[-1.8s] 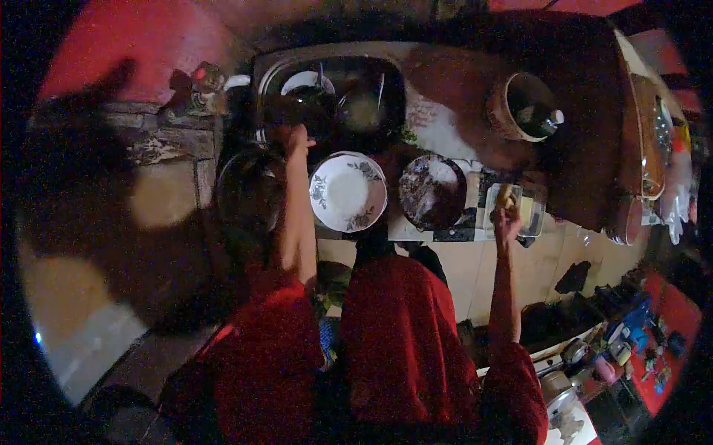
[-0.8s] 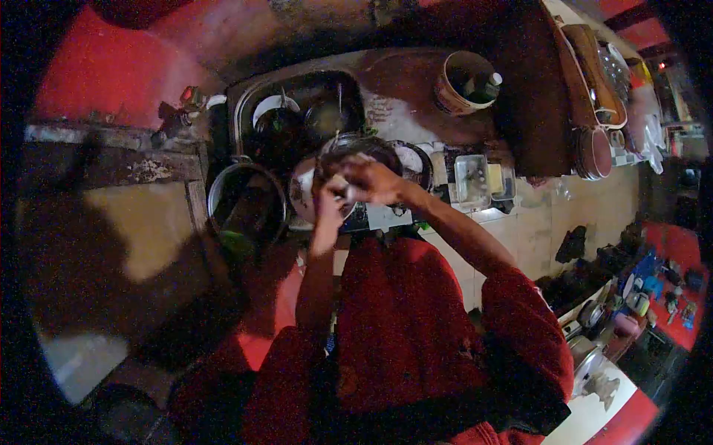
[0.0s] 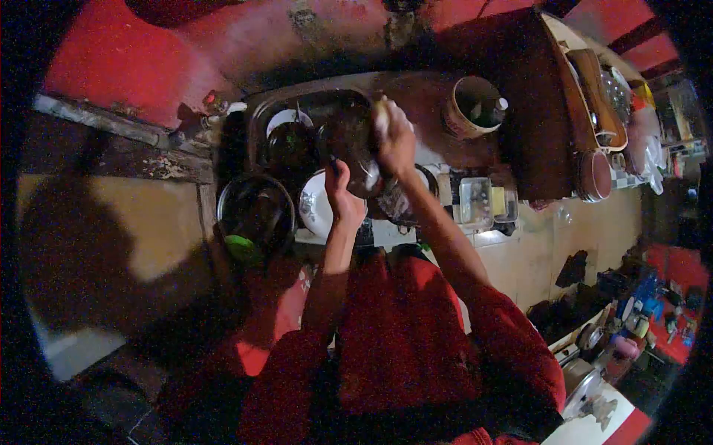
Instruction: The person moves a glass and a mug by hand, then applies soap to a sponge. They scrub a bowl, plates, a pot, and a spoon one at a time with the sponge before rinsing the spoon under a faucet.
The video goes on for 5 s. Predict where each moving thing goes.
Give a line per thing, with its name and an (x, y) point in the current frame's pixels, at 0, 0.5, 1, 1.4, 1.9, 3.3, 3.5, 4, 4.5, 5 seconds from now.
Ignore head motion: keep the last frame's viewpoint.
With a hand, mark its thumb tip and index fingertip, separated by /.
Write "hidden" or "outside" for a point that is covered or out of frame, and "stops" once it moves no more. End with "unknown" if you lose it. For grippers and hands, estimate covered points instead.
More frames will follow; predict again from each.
yellow sponge: (381, 112) (432, 143) (464, 198) (470, 190) (444, 166) (366, 114) (384, 107) (354, 105) (439, 141) (474, 196)
dark glass plate: (351, 147) (404, 173) (405, 195) (405, 195) (405, 195) (405, 195) (405, 195) (405, 195) hidden hidden
dark glass plate: (290, 145) (290, 145) (290, 143) (289, 141) (287, 144) (341, 145) (331, 128) (351, 160) (409, 169) (410, 198)
left hand: (339, 160)/(342, 149) (404, 203)/(406, 188) (297, 145)/(291, 146) (288, 145)/(284, 148) (289, 154)/(283, 156) (297, 169)/(318, 154) (301, 143)/(312, 129) (341, 171)/(343, 170) (399, 205)/(401, 187) (318, 154)/(311, 151)
right hand: (372, 128)/(378, 112) (429, 143)/(422, 141) (448, 204)/(452, 204) (467, 196)/(470, 187) (447, 175)/(446, 168) (342, 146)/(349, 116) (366, 116)/(375, 109) (353, 129)/(352, 117) (433, 141)/(430, 137) (469, 191)/(476, 187)

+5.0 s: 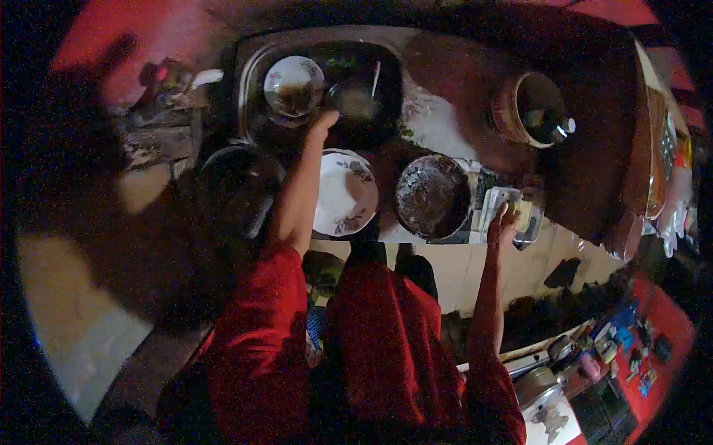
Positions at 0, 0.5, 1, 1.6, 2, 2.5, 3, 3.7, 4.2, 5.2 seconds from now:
yellow sponge: (504, 210) (503, 209) (385, 118) (423, 163) (489, 177) (503, 130) (503, 177) (500, 208) (515, 216) (463, 185)
dark glass plate: (356, 105) (368, 87) (385, 142) (431, 183) (424, 127) (443, 155) (452, 185) (442, 191) stops
white plate with red flowers: hidden hidden (383, 119) (383, 119) (383, 119) (383, 119) (383, 119) (370, 104) (379, 92) (439, 190)
left hand: (340, 114)/(332, 108) (349, 96)/(338, 87) (372, 170)/(353, 148) (408, 210)/(408, 198) (410, 163)/(422, 148) (421, 176)/(419, 159) (435, 232)/(442, 219) (358, 114)/(354, 104) (358, 99)/(355, 86) (403, 191)/(405, 170)
right hand: (501, 205)/(508, 200) (501, 214)/(506, 212) (391, 139)/(393, 122) (433, 191)/(430, 167) (456, 206)/(475, 169) (485, 148)/(493, 130) (489, 180)/(493, 169) (497, 209)/(502, 203) (512, 218)/(520, 214) (448, 218)/(460, 183)

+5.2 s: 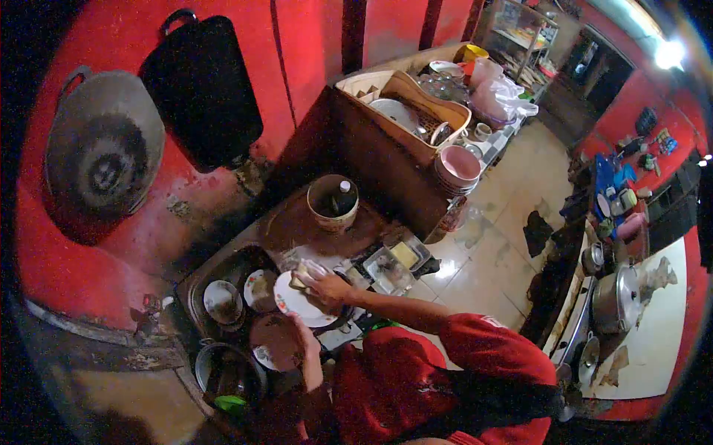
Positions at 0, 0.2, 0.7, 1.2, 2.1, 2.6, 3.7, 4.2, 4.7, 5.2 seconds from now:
yellow sponge: (299, 280) (295, 312) (310, 255) (284, 267) (375, 258) (333, 267) (283, 260) (246, 270) (268, 298) (362, 249)
white plate with red flowers: (305, 297) (304, 300) (292, 275) (294, 305) (271, 340) (271, 340) (271, 340) (271, 340) hidden hidden
white plate with red flowers: (262, 289) (262, 289) (262, 289) (262, 289) (267, 293) (252, 291) (280, 283) (270, 294) (272, 336) (274, 344)
dark glass plate: hidden hidden hidden hidden hidden hidden (250, 291) (250, 291) (250, 291) (262, 306)
left hand: (285, 314)/(285, 304) (273, 299)/(288, 292) (287, 295)/(280, 284) (302, 324)/(294, 314) (265, 302)/(260, 302) (251, 300)/(242, 300) (265, 301)/(279, 289) (275, 302)/(264, 292) (274, 331)/(266, 324) (250, 306)/(245, 310)
right hand: (310, 303)/(297, 281) (310, 328)/(293, 305) (307, 268)/(309, 252) (281, 286)/(276, 276) (373, 262)/(372, 252) (333, 274)/(334, 263) (282, 281)/(275, 261) (258, 286)/(251, 275) (268, 303)/(259, 300) (355, 255)/(358, 252)

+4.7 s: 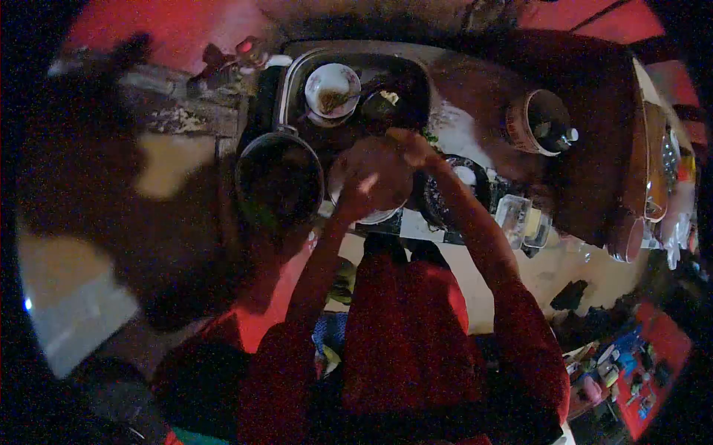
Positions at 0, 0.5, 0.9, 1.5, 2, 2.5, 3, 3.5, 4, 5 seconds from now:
yellow sponge: (403, 138) (528, 193) (514, 216) (385, 176) (456, 143) (436, 185) (488, 111) (482, 135) (523, 203) (414, 149)
dark glass plate: (385, 109) (372, 123) (380, 113) (404, 148) (430, 164) (435, 178) (452, 149) (441, 177) (458, 190) (458, 190)
white plate with red flowers: hidden hidden hidden (385, 106) (385, 106) (385, 106) (385, 106) (385, 106) (384, 109) (405, 161)
left hand: (382, 180)/(379, 165) (360, 115)/(352, 113) (364, 107)/(359, 97) (397, 185)/(378, 165) (413, 195)/(412, 183) (400, 166)/(410, 166) (430, 154)/(432, 153) (434, 203)/(434, 185) (368, 106)/(360, 103) (374, 164)/(383, 157)
right hand: (400, 143)/(391, 129) (520, 192)/(520, 189) (504, 220)/(511, 209) (414, 170)/(408, 156) (449, 175)/(448, 151) (439, 217)/(439, 176) (479, 116)/(491, 96) (467, 140)/(467, 129) (522, 196)/(526, 195) (419, 173)/(413, 157)

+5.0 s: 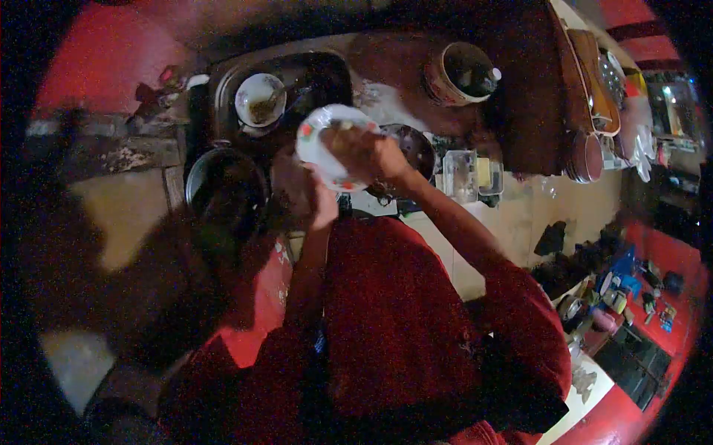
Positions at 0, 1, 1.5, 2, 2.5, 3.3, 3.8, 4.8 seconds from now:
yellow sponge: (342, 130) (404, 132) (407, 98) (343, 96) (324, 135) (456, 171) (361, 100) (351, 151)
white plate with red flowers: (339, 147) (346, 145) (378, 148) (341, 150) (307, 175) stops
dark glass plate: hidden hidden hidden hidden (308, 101) (318, 89) (340, 133) (384, 154)
left hand: (308, 156)/(316, 149) (324, 155)/(346, 143) (385, 175)/(380, 156) (342, 184)/(334, 170) (284, 116)/(278, 112) (305, 83)/(296, 82) (326, 157)/(327, 151) (363, 174)/(362, 167)
right hand: (353, 151)/(343, 138) (389, 155)/(393, 122) (395, 104)/(401, 97) (331, 116)/(335, 97) (317, 143)/(322, 139) (451, 170)/(455, 163) (367, 122)/(368, 102) (364, 160)/(352, 134)

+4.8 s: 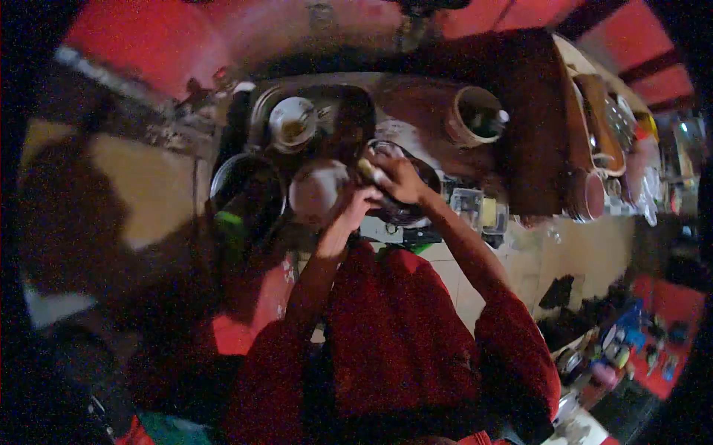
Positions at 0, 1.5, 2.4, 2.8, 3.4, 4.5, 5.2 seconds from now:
yellow sponge: (367, 168) (449, 174) (465, 197) (461, 176) (351, 147) (429, 122) (344, 144)
dark glass plate: (396, 178) (408, 184) stops
white floral bowl: (293, 120) (293, 120) (299, 116) (318, 136) (370, 158) (395, 149) (323, 182)
left hand: (374, 191)/(375, 185) (347, 136)/(347, 131) (293, 119)/(288, 119) (311, 148)/(298, 138) (333, 175)/(332, 168) (390, 174)/(384, 154) (324, 174)/(317, 164)
right hand: (377, 177)/(369, 154) (430, 172)/(439, 165) (458, 200)/(461, 194) (451, 182)/(461, 173) (369, 174)/(359, 157) (419, 128)/(423, 127) (342, 158)/(337, 139)

